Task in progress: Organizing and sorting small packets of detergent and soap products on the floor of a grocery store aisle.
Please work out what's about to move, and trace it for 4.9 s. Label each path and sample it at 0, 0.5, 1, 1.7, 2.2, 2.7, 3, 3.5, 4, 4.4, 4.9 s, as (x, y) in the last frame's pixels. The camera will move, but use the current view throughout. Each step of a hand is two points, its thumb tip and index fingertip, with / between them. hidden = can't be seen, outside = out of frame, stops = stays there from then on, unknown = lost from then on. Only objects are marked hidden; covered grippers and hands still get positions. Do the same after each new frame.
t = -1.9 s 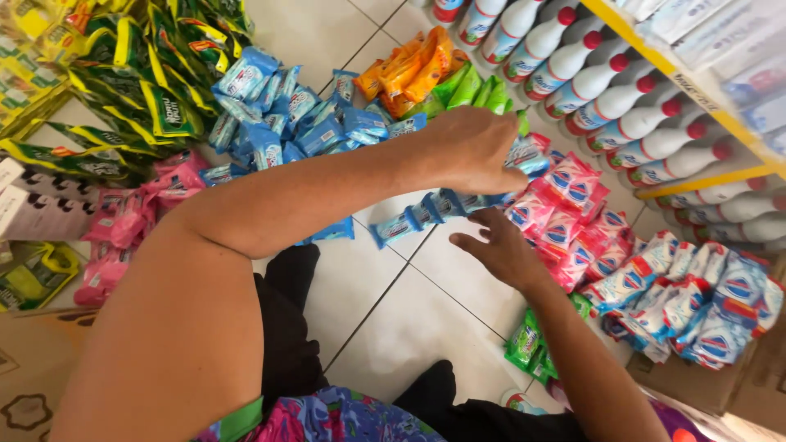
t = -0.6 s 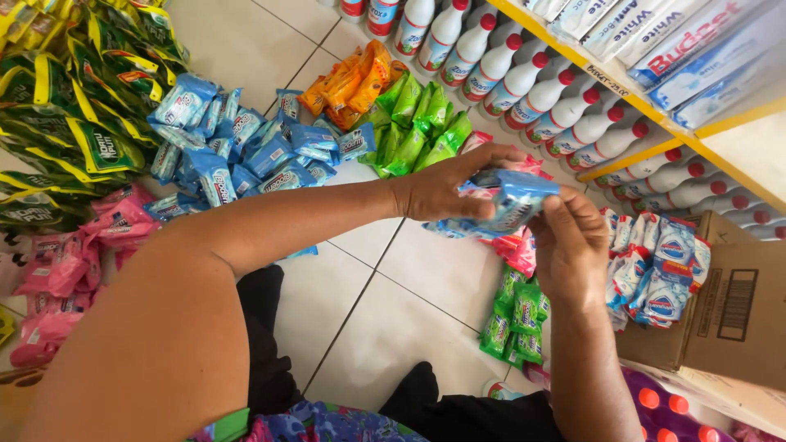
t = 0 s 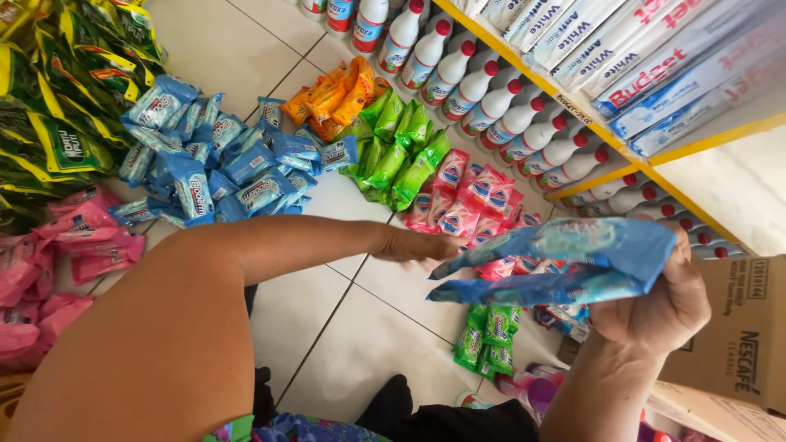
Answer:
strip of blue soap packets: (577, 260) (534, 260) (498, 245) (536, 218) (545, 228) (466, 236) (460, 230) (467, 216) (501, 233) (527, 241) (522, 265)
left hand: (451, 268)/(469, 244) (455, 186)/(452, 175) (524, 237)/(542, 206) (478, 209)/(488, 190) (449, 227)/(455, 279) (460, 194)/(467, 206) (468, 216)/(463, 208) (467, 218)/(451, 199) (480, 247)/(495, 210) (490, 256)/(543, 221) (481, 290)/(483, 247)
right hand: (675, 260)/(656, 266) (632, 268)/(611, 268) (532, 220)/(520, 206) (589, 202)/(559, 184) (596, 217)/(562, 194) (462, 262)/(469, 240) (437, 276)/(470, 237) (425, 267)/(464, 230) (484, 257)/(484, 220) (534, 252)/(514, 222) (528, 259)/(516, 239)

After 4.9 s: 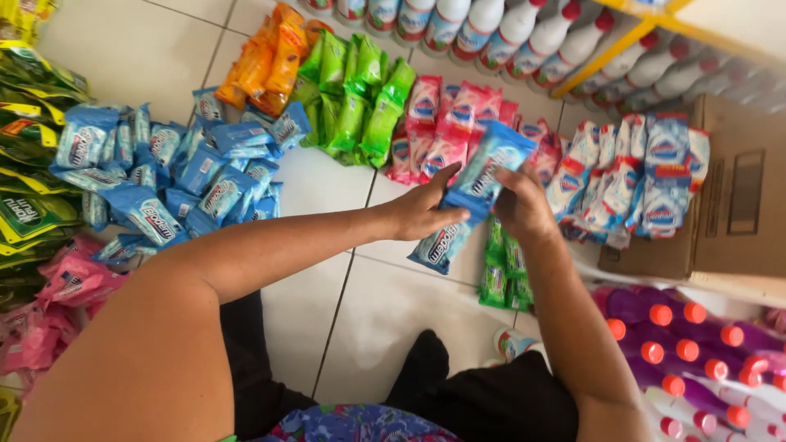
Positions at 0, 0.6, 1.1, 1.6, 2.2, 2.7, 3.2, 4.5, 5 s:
strip of blue soap packets: (474, 194) (456, 264) (461, 290) (454, 250) stops
strip of blue soap packets: (270, 133) (270, 133) (270, 133) (270, 133) (210, 132) (183, 95) (279, 123) (258, 59) (198, 26)
left hand: (467, 218)/(462, 167) (454, 261)/(444, 239) (461, 266)/(448, 242) (371, 216)/(357, 204) (234, 147)/(238, 135) (239, 101)/(250, 52) (349, 81)/(356, 57) (376, 95)/(374, 27) (363, 91)/(360, 8)
right hand: (509, 169)/(494, 147) (456, 233)/(474, 211) (459, 242)/(462, 236) (418, 240)/(415, 229) (278, 149)/(248, 119) (301, 185)/(298, 147) (351, 192)/(381, 164) (392, 192)/(412, 156) (389, 206)/(377, 210)

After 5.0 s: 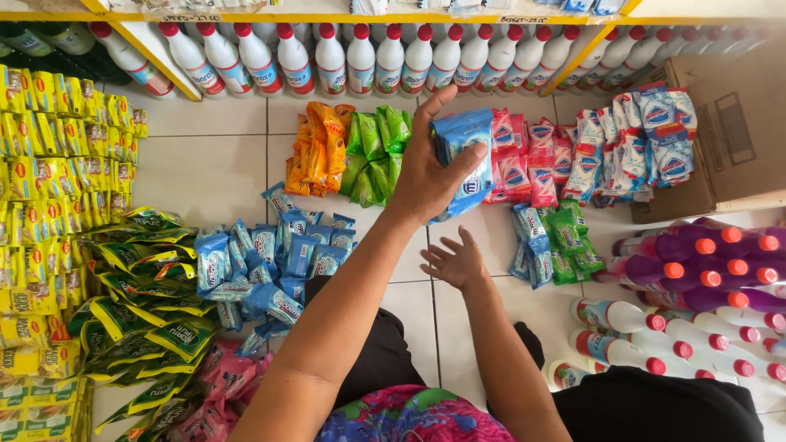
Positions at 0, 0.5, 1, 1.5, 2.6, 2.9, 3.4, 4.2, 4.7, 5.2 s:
strip of blue soap packets: (463, 160) (475, 177) (474, 195) (518, 179) (536, 192) (516, 253) (510, 252) (516, 258) stops
strip of blue soap packets: hidden hidden hidden hidden hidden hidden hidden hidden (326, 281) (376, 266)
left hand: (482, 151)/(452, 91) (489, 155)/(470, 101) (492, 159)/(478, 126) (529, 220)/(541, 150) (541, 221)/(509, 184) (517, 256)/(491, 240) (507, 251)/(484, 249) (351, 279)/(338, 242) (329, 298)/(329, 271) (394, 262)/(388, 241)
right hand: (460, 229)/(444, 237) (496, 171)/(470, 151) (504, 175)/(476, 159) (542, 149)/(510, 148) (542, 173)/(522, 180) (512, 227)/(510, 232) (508, 249)/(506, 237) (441, 274)/(432, 260) (424, 318)/(411, 298) (440, 273)/(422, 220)

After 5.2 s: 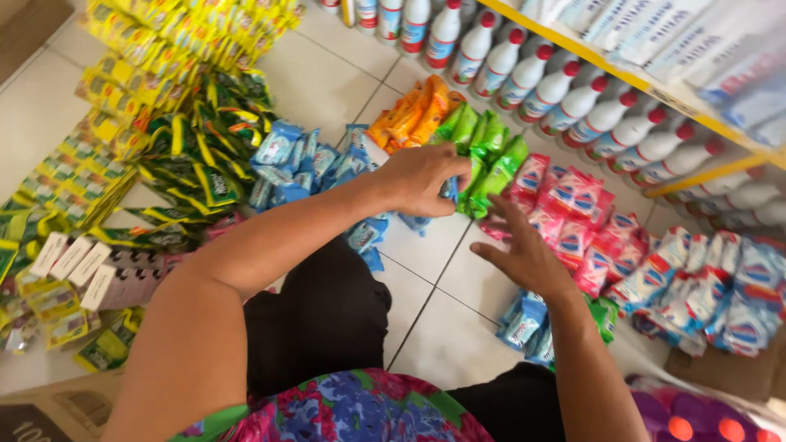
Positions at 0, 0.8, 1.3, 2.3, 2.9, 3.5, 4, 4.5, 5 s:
strip of blue soap packets: (432, 203) (610, 228) (650, 225) (693, 248) (684, 217) (702, 234) (614, 246) (521, 285) (510, 294)
left hand: (448, 209)/(455, 189) (701, 186)/(749, 127) (718, 201)/(753, 113) (597, 223)/(600, 233) (634, 223)/(676, 203) (644, 228)/(678, 231) (620, 218)/(608, 223) (522, 261)/(526, 269) (519, 275)/(509, 278)
right hand: (475, 249)/(489, 201) (587, 252)/(597, 198) (644, 220)/(645, 211) (737, 265)/(725, 219) (694, 233)/(695, 211) (692, 240)/(725, 217) (623, 236)/(643, 220) (515, 278)/(542, 271) (513, 294)/(531, 281)

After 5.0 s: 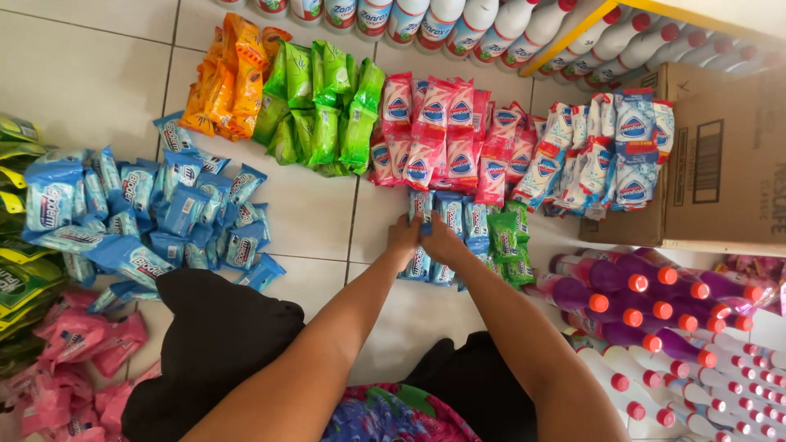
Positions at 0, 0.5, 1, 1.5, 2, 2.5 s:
strip of blue soap packets: (419, 236) (419, 238) (414, 257) (407, 266) stops
strip of blue soap packets: (52, 201) (52, 201) (52, 201) (52, 201) (42, 249) (55, 246)
left hand: (420, 212)/(415, 215) (423, 219)/(400, 218) (420, 230)/(398, 214) (232, 229)/(235, 175) (96, 270)/(27, 277) (101, 272)/(30, 270)
right hand: (421, 235)/(435, 210) (415, 278)/(410, 263) (420, 268)/(411, 257) (398, 250)/(385, 235) (381, 242)/(370, 226) (379, 242)/(367, 223)

